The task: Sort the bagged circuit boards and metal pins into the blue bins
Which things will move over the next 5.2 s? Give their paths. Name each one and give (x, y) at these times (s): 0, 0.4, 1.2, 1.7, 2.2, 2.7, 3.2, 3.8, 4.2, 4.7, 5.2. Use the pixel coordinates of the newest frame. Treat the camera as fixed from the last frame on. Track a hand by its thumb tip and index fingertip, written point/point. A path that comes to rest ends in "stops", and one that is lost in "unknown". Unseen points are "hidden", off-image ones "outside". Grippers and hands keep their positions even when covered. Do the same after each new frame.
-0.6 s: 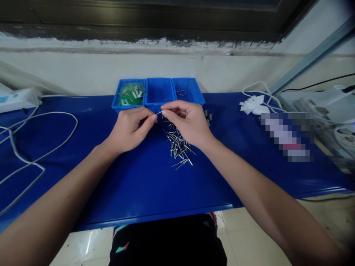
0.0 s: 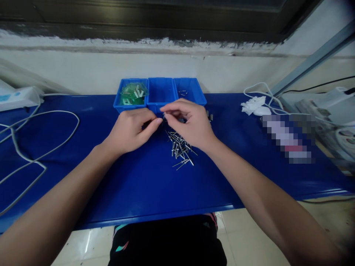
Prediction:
thin metal pin: (164, 116) (195, 97) hidden hidden hidden hidden hidden hidden hidden hidden hidden
bunch of small dark gray components: hidden hidden hidden (179, 120) (178, 120) (179, 119) (180, 107) (181, 84) (170, 87) (161, 89) (154, 91)
left hand: (161, 120)/(155, 127) (158, 120)/(154, 124) (164, 131)/(167, 125) stops
right hand: (166, 114)/(159, 111) (199, 84)/(204, 98) (179, 121)/(176, 118) (179, 123)/(177, 118) (177, 122)/(178, 121) (176, 120)/(177, 119) (174, 115)/(177, 115) (174, 73)/(179, 86) (159, 87)/(164, 85) (159, 99)/(161, 89) (158, 102)/(155, 97)

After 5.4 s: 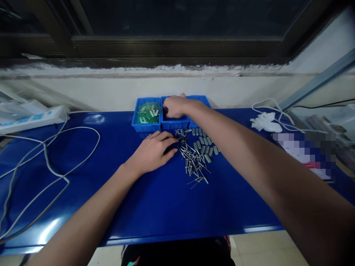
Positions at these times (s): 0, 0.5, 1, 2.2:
left hand: (176, 149)/(178, 142) (175, 148)/(178, 141) (171, 138)/(173, 135) (177, 139)/(175, 138)
right hand: (171, 115)/(168, 116) (168, 112)/(168, 111) (169, 109)/(167, 107) (175, 146)/(184, 147)

